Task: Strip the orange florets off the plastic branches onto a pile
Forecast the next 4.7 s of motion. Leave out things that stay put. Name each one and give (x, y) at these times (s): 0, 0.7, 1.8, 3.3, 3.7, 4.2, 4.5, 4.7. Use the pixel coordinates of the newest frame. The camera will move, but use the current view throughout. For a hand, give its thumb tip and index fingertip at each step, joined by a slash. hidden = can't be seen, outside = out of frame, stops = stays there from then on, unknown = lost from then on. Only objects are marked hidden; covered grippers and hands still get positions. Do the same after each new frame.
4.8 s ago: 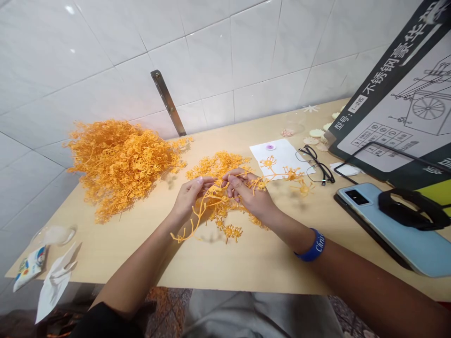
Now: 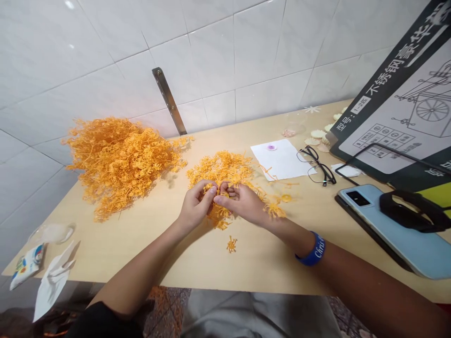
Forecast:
orange plastic branch: (229, 192) (218, 198) (217, 201) (256, 170) (236, 186) (232, 191) (243, 183) (258, 182)
left hand: (219, 187)/(218, 191) (214, 185)/(209, 204) (211, 179)/(215, 194) (203, 175)/(212, 174) (197, 180)/(219, 169) (207, 183)/(225, 183) (202, 186)/(225, 173) (207, 192)/(231, 175)

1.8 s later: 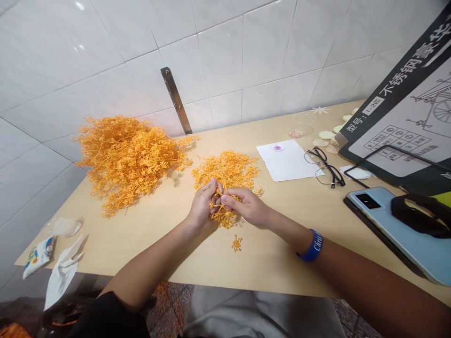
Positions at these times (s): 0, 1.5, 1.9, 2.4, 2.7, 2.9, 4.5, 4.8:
orange plastic branch: (224, 199) (264, 169) (244, 184) (239, 190) (250, 182) (267, 181) (293, 218) (280, 215)
left hand: (218, 177)/(221, 193) (209, 173)/(218, 173) (205, 178)/(226, 167) (215, 181)/(232, 181) (210, 184)/(233, 171) (215, 190)/(238, 174) (223, 191)/(226, 174) (245, 215)/(254, 204)
right hand: (220, 197)/(230, 209) (243, 170)/(241, 183) (225, 189)/(224, 202) (216, 201)/(220, 208) (224, 190)/(227, 203) (225, 190)/(227, 204) (225, 197)/(236, 205) unknown

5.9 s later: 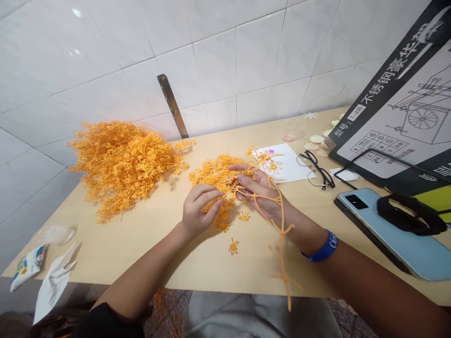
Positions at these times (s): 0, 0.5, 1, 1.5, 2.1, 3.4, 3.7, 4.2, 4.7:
orange plastic branch: (271, 202) (269, 204) (250, 216) (265, 235) (270, 224) (257, 230) (288, 171) (269, 197) (263, 220)
left hand: (220, 200)/(225, 197) (226, 199)/(222, 196) (221, 193)/(220, 196) (211, 185)/(218, 194) (210, 181)/(219, 179) (227, 195)/(223, 203) (209, 183)/(206, 192) (204, 184)/(202, 176) (210, 199)/(207, 184)
right hand: (237, 176)/(229, 170) (229, 182)/(231, 179) (212, 215)/(207, 201) (214, 210)/(225, 224) (227, 210)/(220, 216) (224, 188)/(236, 209) (270, 150)/(261, 170) (244, 168)/(241, 166) (220, 194)/(224, 194)

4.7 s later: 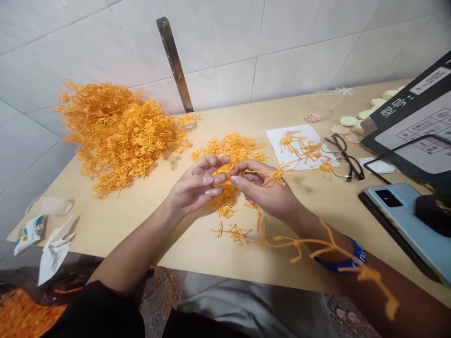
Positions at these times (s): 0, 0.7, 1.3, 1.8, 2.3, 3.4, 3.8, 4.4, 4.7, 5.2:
orange plastic branch: (278, 211) (266, 222) (265, 221) (273, 211) (265, 211) (240, 209) (230, 224) (216, 217) (181, 212) (183, 190)
left hand: (215, 183)/(213, 165) (226, 192)/(221, 175) (227, 184)/(222, 173) (203, 159)/(202, 158) (231, 174)/(238, 183) (227, 171)/(234, 174) (238, 181)/(234, 184) (221, 170)/(234, 175) (190, 164)/(202, 166) (184, 145)/(190, 143)
right hand: (228, 178)/(232, 178) (225, 191)/(230, 186) (227, 190)/(230, 186) (238, 178)/(243, 180) (230, 182)/(231, 184) (220, 195)/(222, 205) (232, 213)/(231, 234) (247, 187)/(228, 209) (249, 188)/(224, 210) (239, 170)/(224, 178)

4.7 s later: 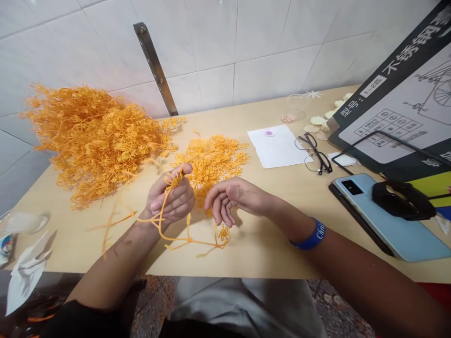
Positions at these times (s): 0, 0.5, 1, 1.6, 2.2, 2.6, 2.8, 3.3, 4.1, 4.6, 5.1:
orange plastic branch: (166, 218) (166, 195) (205, 203) (210, 215) (228, 218) (223, 217) (222, 217) (179, 214) (202, 228) stops
left hand: (173, 169)/(185, 170) (166, 151)/(171, 149) (191, 172)/(199, 181) (214, 177)/(216, 184) (222, 184)/(228, 176) (218, 180)/(227, 190) (214, 177)/(224, 180) (196, 163)/(206, 172) (207, 175)/(208, 191) (205, 179)/(205, 192) (202, 174)/(206, 185)
right hand: (228, 188)/(208, 212) (219, 173)/(207, 181) (213, 188)/(211, 187) (206, 191)/(211, 193) (208, 191)/(211, 195) (208, 192)/(213, 197) (205, 193)/(211, 201) (202, 202)/(220, 211) (214, 177)/(212, 173) (216, 178)/(217, 188) (215, 173)/(210, 169)

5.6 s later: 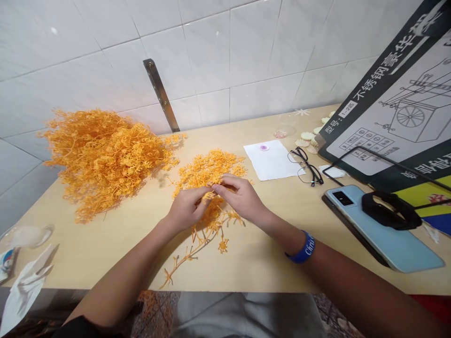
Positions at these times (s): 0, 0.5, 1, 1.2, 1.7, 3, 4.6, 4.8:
orange plastic branch: (201, 239) (201, 242) (202, 244) (202, 245) (203, 240) (199, 198) hidden hidden
left hand: (212, 195)/(210, 205) (213, 196)/(211, 208) (215, 203)/(216, 213) (217, 206)/(215, 215) (212, 197)/(209, 207) (180, 166)/(191, 160) unknown
right hand: (211, 185)/(223, 196) (221, 179)/(218, 182) (219, 175)/(217, 187) (221, 173)/(217, 183) (233, 174)/(221, 158) (237, 175)/(223, 155) (234, 183)/(223, 178) (231, 185)/(221, 179)

